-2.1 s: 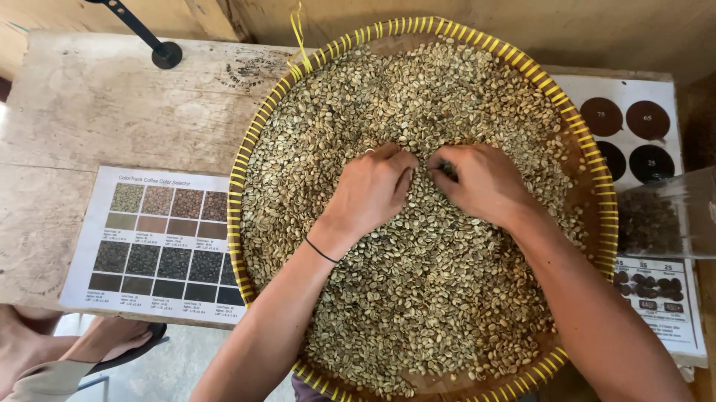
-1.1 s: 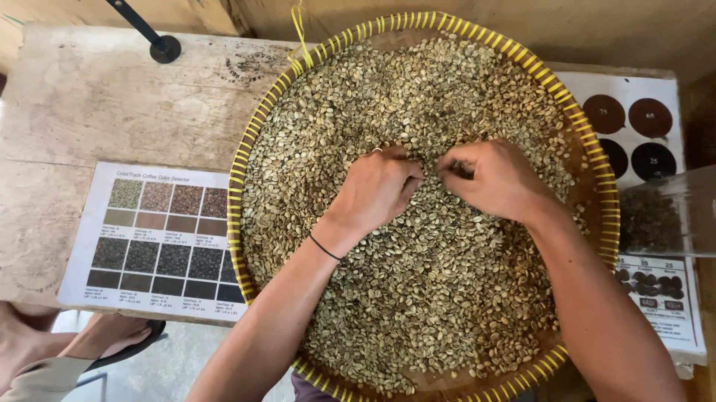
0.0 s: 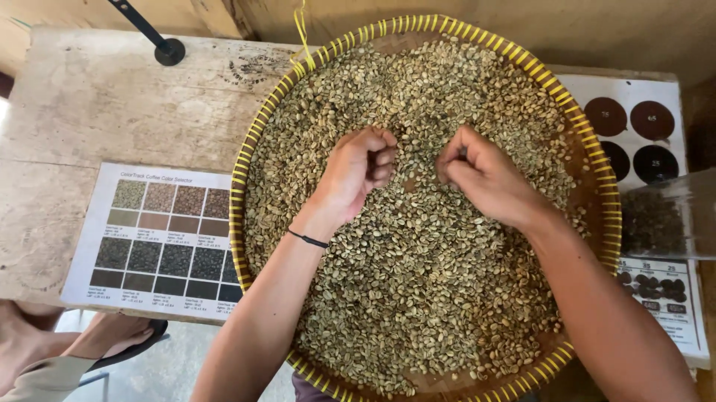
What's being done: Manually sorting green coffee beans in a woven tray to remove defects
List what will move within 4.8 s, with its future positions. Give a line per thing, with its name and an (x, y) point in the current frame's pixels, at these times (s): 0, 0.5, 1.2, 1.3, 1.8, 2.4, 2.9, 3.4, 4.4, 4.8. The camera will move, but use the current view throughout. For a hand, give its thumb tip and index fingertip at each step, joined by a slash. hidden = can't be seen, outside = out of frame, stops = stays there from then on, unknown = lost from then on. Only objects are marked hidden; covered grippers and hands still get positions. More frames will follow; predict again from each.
handful of dark defective coffee beans: (449, 181) (444, 183) (442, 174) (441, 172) (439, 166) (447, 160) hidden hidden (473, 153) (444, 162)
left hand: (382, 145)/(394, 142) (392, 172)/(398, 163) (404, 179)/(409, 176) (403, 181)/(409, 180) (394, 189)/(392, 191) (374, 130)/(388, 143) (368, 119)/(380, 130) (358, 127)/(368, 121) (403, 163)/(415, 144) (396, 179)/(396, 178)
right hand: (455, 172)/(440, 169) (432, 193)/(427, 189) (473, 138)/(462, 154) (464, 139)/(455, 151) (429, 168)/(420, 161) (440, 171)/(430, 163) (420, 175)/(417, 169) (425, 180)/(420, 180) (463, 140)/(464, 123) (436, 166)/(419, 152)

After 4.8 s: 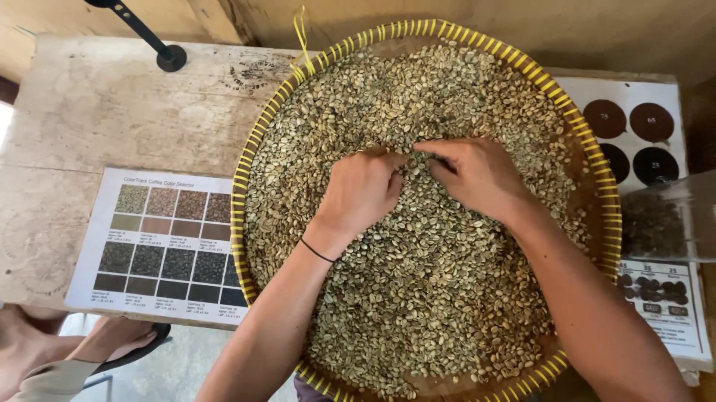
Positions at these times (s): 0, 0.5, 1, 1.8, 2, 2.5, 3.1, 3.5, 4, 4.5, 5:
left hand: (396, 181)/(396, 180) (414, 187)/(407, 194) (412, 185)/(407, 193) (411, 192)/(414, 184) (411, 189)/(413, 187) (384, 142)/(395, 150) (383, 139)/(386, 146) (382, 140)/(387, 146) (390, 137)/(390, 146) (382, 135)/(386, 135) (383, 144)/(392, 137)
right hand: (436, 168)/(419, 155) (444, 181)/(431, 171) (443, 172)/(433, 166) (450, 168)/(442, 165) (459, 156)/(455, 152) (443, 165)/(429, 156) (436, 155)/(416, 168) (444, 172)/(417, 170) (444, 171)/(438, 169) (431, 172)/(423, 164) (435, 172)/(426, 168)

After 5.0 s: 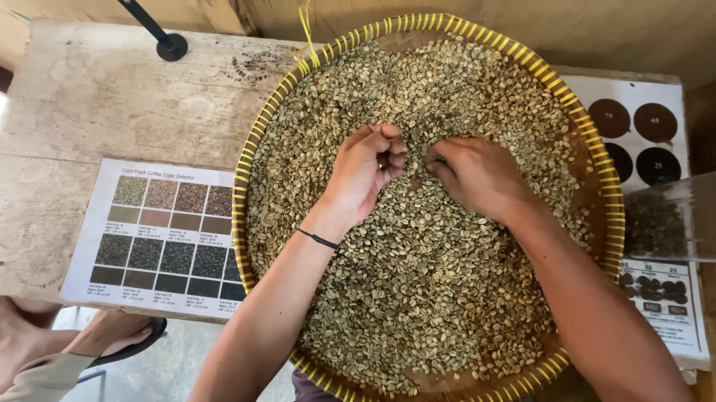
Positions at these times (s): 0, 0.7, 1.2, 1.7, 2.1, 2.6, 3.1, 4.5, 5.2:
handful of dark defective coffee beans: (453, 166) (459, 167) (456, 166) (465, 167) (472, 167) (482, 168) (461, 180) (441, 197) (441, 187)
handful of dark defective coffee beans: (381, 161) hidden hidden hidden hidden hidden hidden (372, 148) hidden
left hand: (387, 139)/(397, 133) (394, 153)/(399, 144) (394, 154)/(399, 144) (462, 219)/(447, 197) (446, 187)/(455, 172) (417, 195)/(413, 201) (419, 192)/(422, 195) (373, 115)/(384, 125) (356, 129)/(371, 119)
right hand: (439, 169)/(430, 165) (445, 171)/(440, 169) (445, 175)/(443, 169) (487, 122)/(489, 125) (494, 144)/(470, 152) (473, 183)/(465, 181) (452, 190)/(445, 183) (426, 199)/(423, 191) (457, 163)/(442, 164)

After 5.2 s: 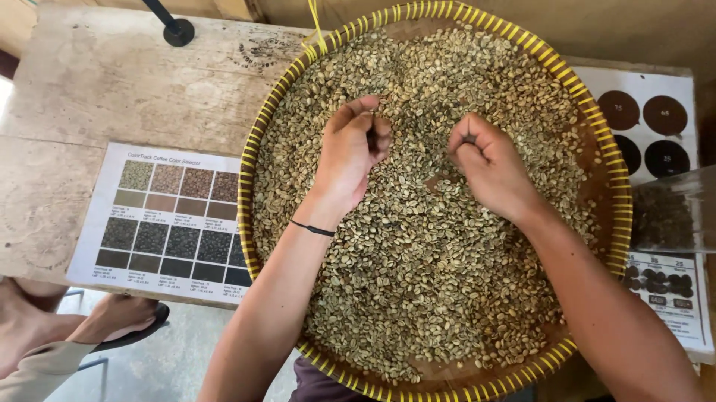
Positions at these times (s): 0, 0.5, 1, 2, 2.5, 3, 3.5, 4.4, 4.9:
handful of dark defective coffee beans: (448, 175) (449, 167) (450, 185) (423, 217) (421, 220) (419, 223) (419, 221) stops
handful of dark defective coffee beans: hidden hidden (375, 202) hidden hidden hidden (380, 217) (370, 220) (364, 221)
left hand: (365, 115)/(379, 105) (387, 126)/(400, 125) (384, 217)/(391, 217) (381, 152)/(389, 161) (392, 157)/(399, 160) (396, 160)/(403, 171) (391, 231)/(398, 225) (368, 222)/(380, 215) (373, 234)/(381, 230)
right hand: (466, 151)/(451, 152) (439, 161)/(419, 151) (434, 197)/(426, 190) (402, 223)/(396, 218) (432, 195)/(413, 196) (402, 231)/(390, 222) (432, 189)/(425, 189) (408, 220)/(405, 221) (405, 223)/(401, 220)

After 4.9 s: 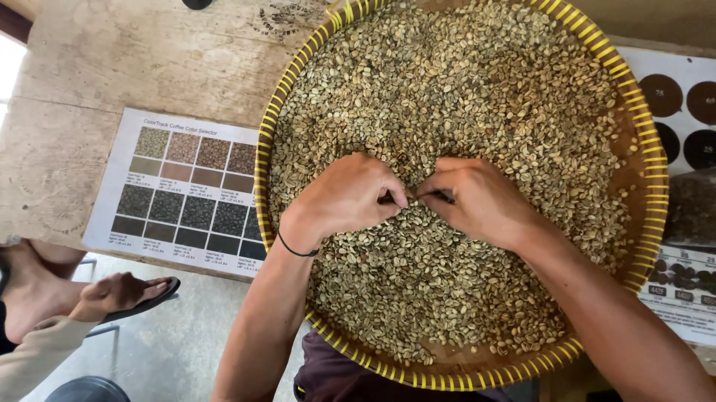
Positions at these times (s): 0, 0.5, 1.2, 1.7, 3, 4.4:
handful of dark defective coffee beans: (443, 197) (461, 173) (459, 174) (462, 168) (432, 212) (445, 199)
handful of dark defective coffee beans: (386, 198) (379, 172) (385, 189) (382, 184) hidden (389, 171)
left hand: (395, 211)/(403, 207) (403, 180)/(408, 174) (391, 207)/(398, 200) (395, 193)/(400, 186) (373, 130)/(383, 141) (403, 151)/(416, 152)
right hand: (428, 202)/(423, 199) (439, 183)/(435, 181) (440, 191)/(432, 188) (457, 152)/(450, 150) (427, 218)/(427, 213) (422, 205)/(417, 200)

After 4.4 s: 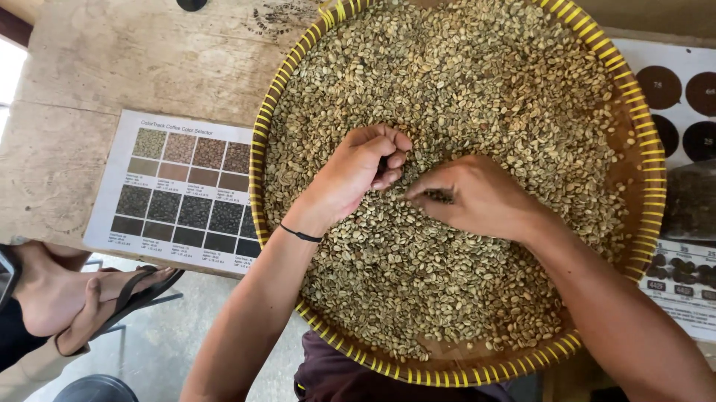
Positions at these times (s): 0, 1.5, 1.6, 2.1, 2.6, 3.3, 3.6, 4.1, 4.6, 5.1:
handful of dark defective coffee beans: (439, 195) (471, 164) (469, 165) (466, 159) (470, 162) (468, 161) (468, 160) (466, 158) (472, 144) hidden
handful of dark defective coffee beans: (381, 168) (392, 193) (394, 193) hidden hidden (396, 172) (397, 176) (458, 163) (472, 144) hidden
left hand: (395, 147)/(408, 148) (404, 202)/(407, 198) (404, 203)/(406, 199) (395, 201)/(398, 201) (407, 188)/(408, 187) (408, 154)/(421, 152) (420, 156)/(435, 157) (437, 121)/(470, 131) (460, 105)/(494, 110) (589, 163)/(563, 114)
right hand: (415, 202)/(410, 197) (456, 171)/(445, 170) (454, 174)/(445, 175) (461, 172)/(451, 169) (465, 173)/(455, 164) (458, 171)/(450, 170) (479, 143)/(472, 133) (477, 141)/(459, 147) (457, 166)/(432, 159) (486, 163)/(434, 145)

